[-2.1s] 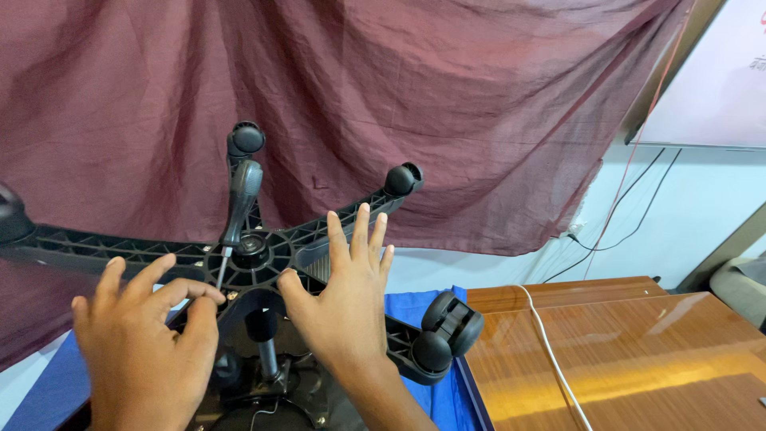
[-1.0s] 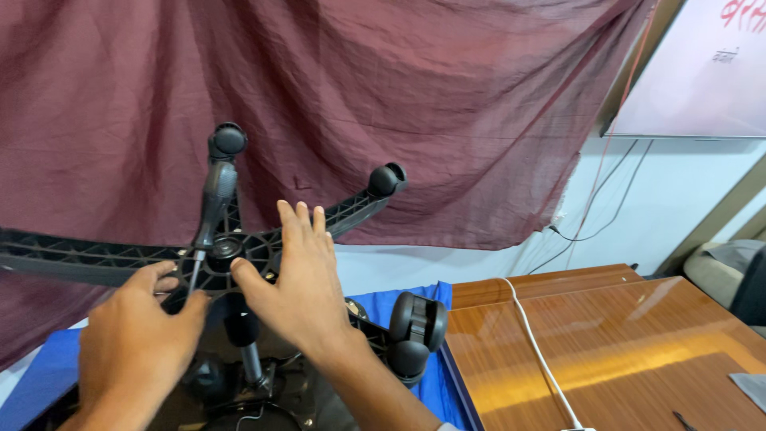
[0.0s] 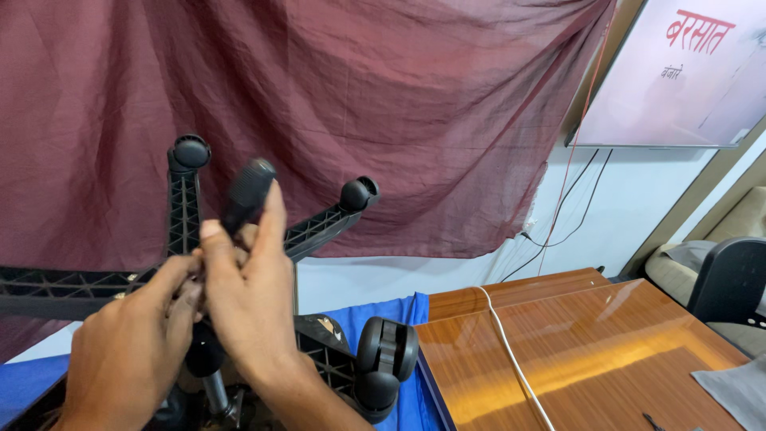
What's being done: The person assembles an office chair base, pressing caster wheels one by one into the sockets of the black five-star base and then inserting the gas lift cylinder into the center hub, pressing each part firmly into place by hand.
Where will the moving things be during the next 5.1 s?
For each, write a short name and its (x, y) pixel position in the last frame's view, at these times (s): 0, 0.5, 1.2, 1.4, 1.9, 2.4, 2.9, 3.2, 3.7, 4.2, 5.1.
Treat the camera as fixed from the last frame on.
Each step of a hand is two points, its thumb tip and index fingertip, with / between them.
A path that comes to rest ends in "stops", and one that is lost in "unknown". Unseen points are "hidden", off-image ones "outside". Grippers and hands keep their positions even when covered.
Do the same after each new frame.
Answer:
black-handled screwdriver: (237, 213) (220, 214) (206, 214) (198, 218) (194, 207) (182, 228) (174, 213) (193, 196) (196, 202) (177, 210) (167, 200)
left hand: (198, 292)/(193, 266) (217, 306)/(190, 289) (198, 324)/(181, 315) (207, 309)/(188, 297) (203, 312)/(186, 311) (197, 322)/(183, 319) (196, 326)/(178, 326) (196, 318)/(178, 311) (198, 325)/(180, 314) (191, 335)/(171, 337) (183, 343)/(153, 333)
right hand: (215, 232)/(270, 180) (201, 227)/(232, 164) (186, 229)/(220, 161) (174, 244)/(217, 153) (152, 199)/(188, 165) (177, 191)/(174, 144) (130, 197)/(160, 165) (171, 182)/(186, 154) (176, 184)/(191, 153) (154, 186)/(174, 169) (153, 180)/(156, 163)

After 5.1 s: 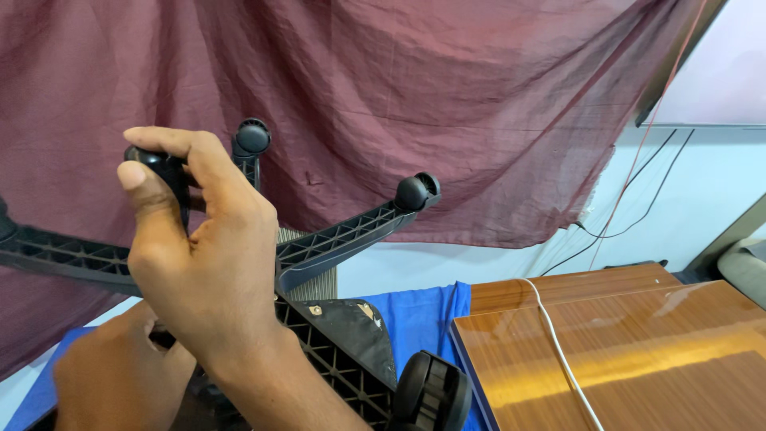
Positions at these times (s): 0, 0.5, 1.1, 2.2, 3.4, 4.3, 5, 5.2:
black-handled screwdriver: (171, 189) (171, 195) (169, 195) (187, 190) (175, 181) (192, 216) (175, 183) (160, 168)
left hand: (200, 332)/(172, 320) (200, 330)/(178, 305) (205, 318)/(197, 293) (209, 317)/(191, 307) (207, 310)/(188, 310) (208, 309)/(196, 292) (212, 311)/(196, 305) (212, 310)/(195, 305)
right hand: (125, 169)/(134, 149) (114, 185)/(135, 159) (86, 174)/(114, 148) (124, 163)/(130, 138) (112, 165)/(122, 140) (172, 154)/(173, 139) (111, 158)/(133, 139) (116, 158)/(125, 123)

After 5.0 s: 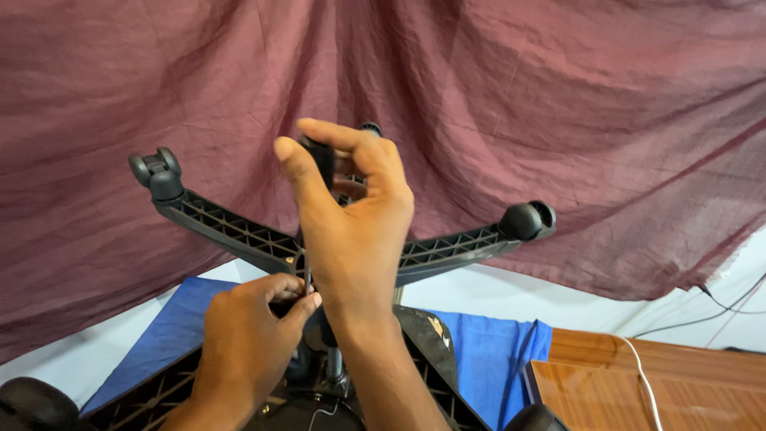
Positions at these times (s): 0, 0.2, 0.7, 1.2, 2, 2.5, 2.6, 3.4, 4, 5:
black-handled screwdriver: (318, 174) (311, 158) (340, 166) (331, 164) (336, 157) (342, 158) (341, 169) (311, 188) (286, 209) (327, 214)
black five-star chair base with casters: (333, 266) (333, 266) (333, 266) (333, 266) (333, 266) (333, 266) (333, 266) (333, 266) (333, 266) (345, 255)
left hand: (319, 293)/(306, 284) (319, 293)/(305, 284) (320, 288)/(312, 278) (317, 286)/(309, 279) (313, 287)/(307, 275) (314, 285)/(308, 275) (313, 286)/(307, 273) (298, 298)/(283, 284) (298, 300)/(285, 299) (183, 348)/(196, 331)
right hand: (287, 146)/(304, 131) (292, 146)/(304, 116) (316, 144)/(331, 129) (309, 143)/(327, 126) (321, 158)/(327, 134) (330, 148)/(338, 119) (308, 142)/(338, 124) (299, 154)/(321, 128) (304, 194)/(289, 177) (328, 192)/(326, 177)

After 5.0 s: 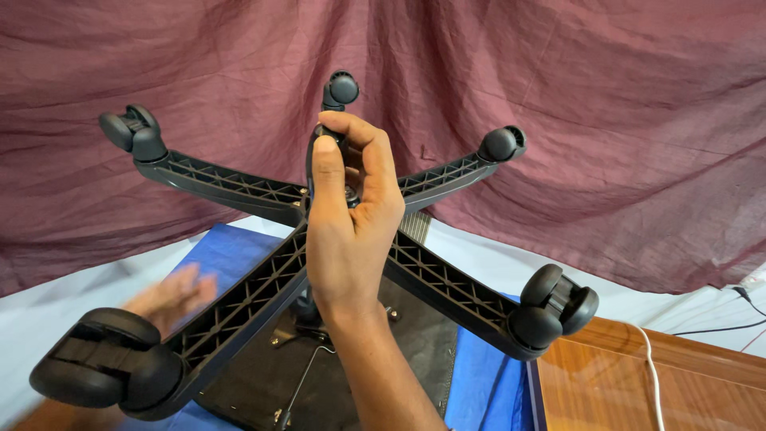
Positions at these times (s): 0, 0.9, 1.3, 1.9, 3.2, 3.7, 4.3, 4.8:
black-handled screwdriver: (318, 162) (312, 176) (323, 172) (328, 168) (336, 168) (316, 166) (321, 172) (322, 169)
black five-star chair base with casters: (340, 210) (321, 201) (312, 205) stops
left hand: (191, 285)/(207, 272) (298, 270)/(313, 243) (296, 269)/(313, 243) (293, 272)/(319, 241) (304, 267)/(309, 252) (305, 267)/(299, 254) (304, 265)/(298, 254) (301, 265)/(304, 258)
right hand: (320, 137)/(321, 122) (275, 138)/(297, 136) (292, 134)/(317, 129) (295, 144)/(323, 132) (326, 153)/(333, 131) (306, 159)/(308, 128) (281, 144)/(309, 124) (286, 138)/(315, 128)

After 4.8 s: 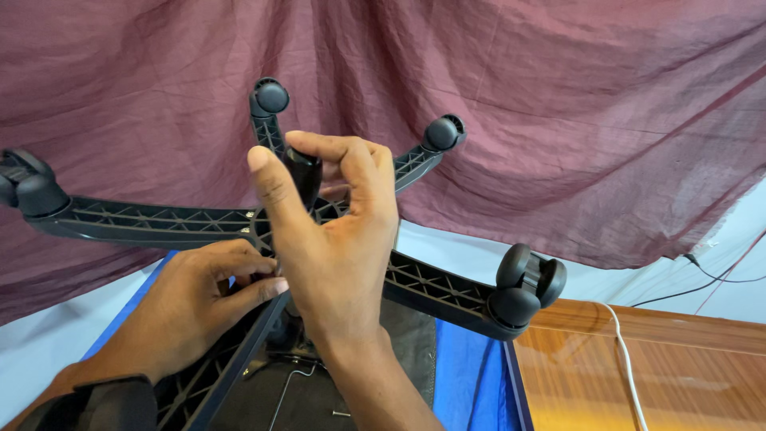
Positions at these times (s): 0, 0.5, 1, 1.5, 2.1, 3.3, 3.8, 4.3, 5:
black-handled screwdriver: (300, 186) (303, 184) (292, 181) (299, 178) (285, 163) (289, 183) (290, 167) (283, 168) (257, 185)
left hand: (286, 286)/(288, 278) (287, 282)/(284, 274) (286, 284)/(282, 287) (282, 282)/(282, 274) (269, 289)/(268, 276) (272, 275)/(270, 258) (272, 271)/(268, 249) (264, 263)/(264, 242) (247, 274)/(244, 253)
right hand: (265, 160)/(294, 146) (272, 157)/(294, 142) (260, 152)/(277, 140) (265, 151)/(288, 143) (262, 152)/(285, 114) (254, 171)/(277, 147) (280, 178)/(320, 121) (255, 164)/(283, 132) (247, 181)/(252, 149)

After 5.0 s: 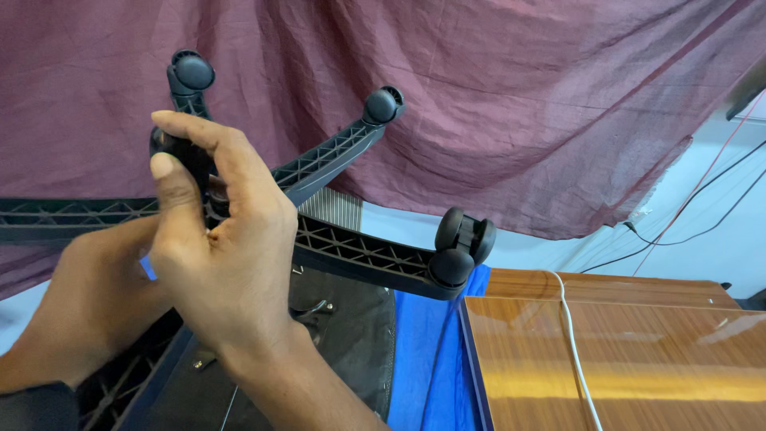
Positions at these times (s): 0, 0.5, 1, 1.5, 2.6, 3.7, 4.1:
black-handled screwdriver: (186, 168) (178, 151) (181, 161) (189, 153) (152, 203) (179, 179) (179, 185)
left hand: (187, 265)/(185, 242) (187, 265)/(189, 250) (194, 263)/(187, 247) (199, 252)/(198, 230) (181, 248)/(194, 233) (191, 267)/(190, 234) (182, 259)/(175, 253)
right hand: (155, 161)/(163, 125) (141, 148)/(148, 107) (115, 138)/(142, 111) (129, 136)/(151, 110) (63, 179)/(117, 157) (154, 168)/(152, 138) (103, 169)/(143, 138)

